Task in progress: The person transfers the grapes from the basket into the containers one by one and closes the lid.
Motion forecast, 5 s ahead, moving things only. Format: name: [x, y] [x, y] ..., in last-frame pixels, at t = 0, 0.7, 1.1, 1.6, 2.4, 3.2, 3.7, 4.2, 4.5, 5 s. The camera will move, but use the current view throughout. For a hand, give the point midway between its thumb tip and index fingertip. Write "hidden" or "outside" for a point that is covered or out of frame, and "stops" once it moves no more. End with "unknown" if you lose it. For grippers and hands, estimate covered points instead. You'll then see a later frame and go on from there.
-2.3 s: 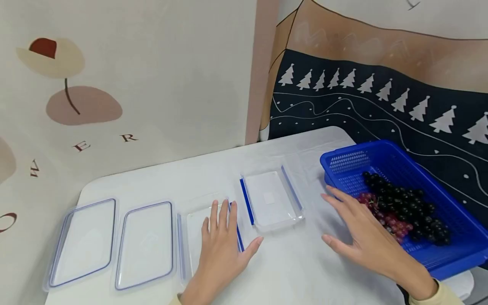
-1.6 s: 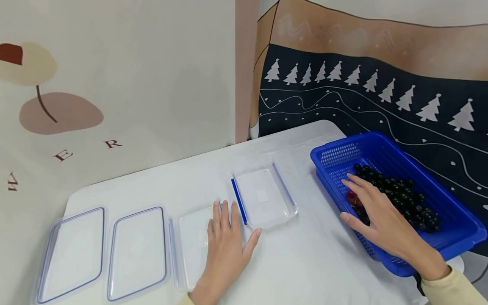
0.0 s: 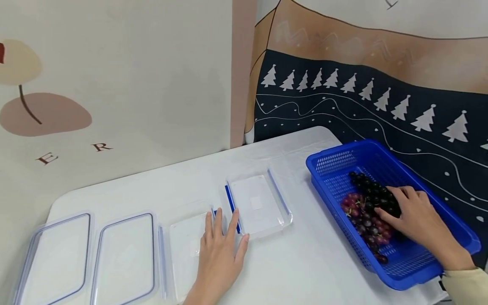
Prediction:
black grape bunch: [377, 193] [382, 191] [395, 185] [411, 181] [435, 184] [398, 191] [360, 204] [322, 213] [296, 215] [261, 216]
right hand: [378, 201] [390, 195] [403, 191] [424, 188] [443, 175] [410, 184] [377, 194] [341, 198] [313, 197] [280, 195]

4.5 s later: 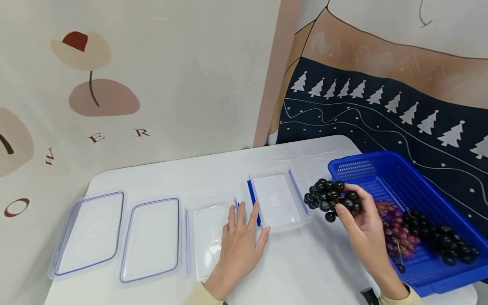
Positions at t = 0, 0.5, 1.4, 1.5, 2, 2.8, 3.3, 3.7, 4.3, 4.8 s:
black grape bunch: [332, 198] [301, 198] [284, 199] [282, 199] [271, 196] [267, 191] stops
right hand: [337, 196] [305, 191] [287, 181] [283, 180] [266, 176] [265, 178] [261, 184] [261, 183] stops

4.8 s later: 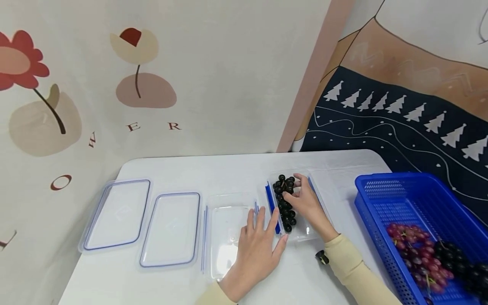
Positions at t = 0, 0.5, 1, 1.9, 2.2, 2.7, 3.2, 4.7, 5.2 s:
right hand: [282, 185] [278, 185] [280, 185] [308, 195] [317, 201] [357, 214] [396, 222] [462, 251] [453, 266]

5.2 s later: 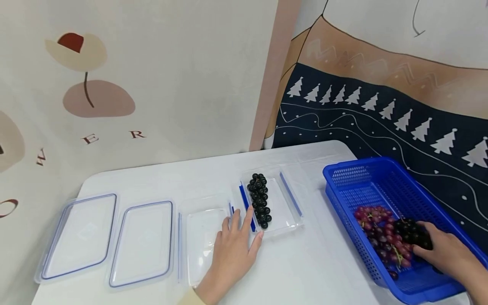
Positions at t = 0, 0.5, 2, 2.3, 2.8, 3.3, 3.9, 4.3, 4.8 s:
black grape bunch: [417, 236] [416, 236] [409, 233] [381, 227] [328, 214] [291, 198] [273, 198] [273, 201] [273, 203]
right hand: [414, 240] [419, 232] [412, 218] [384, 213] [330, 198] [292, 187] [271, 187] [274, 187] [281, 201]

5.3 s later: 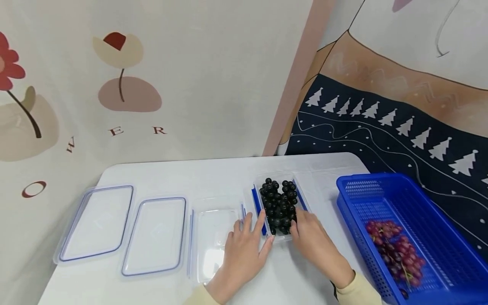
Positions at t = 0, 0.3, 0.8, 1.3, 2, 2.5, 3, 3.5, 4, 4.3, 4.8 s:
left hand: [262, 224] [262, 224] [262, 224] [261, 224] [261, 224] [262, 225] [262, 225] [259, 224] [249, 229] [245, 234] [238, 244]
right hand: [289, 214] [286, 209] [283, 209] [281, 199] [273, 194] [268, 199] [270, 201] [276, 207] [291, 216] [307, 223] [344, 223]

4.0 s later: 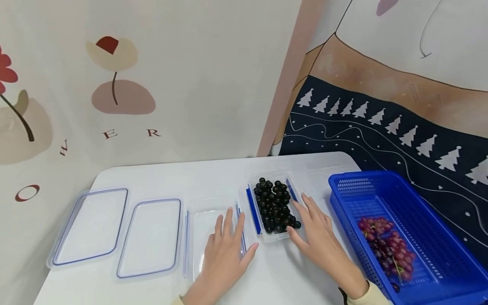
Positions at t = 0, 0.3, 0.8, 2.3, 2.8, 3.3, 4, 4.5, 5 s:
red grape bunch: [401, 253] [401, 253] [401, 253] hidden hidden [413, 252] [413, 237] [391, 230] [355, 229]
left hand: [243, 228] [239, 233] [233, 243] [202, 249] [200, 250] [197, 250] [194, 251] [192, 250] unknown
right hand: [284, 214] [300, 220] [336, 220] unknown

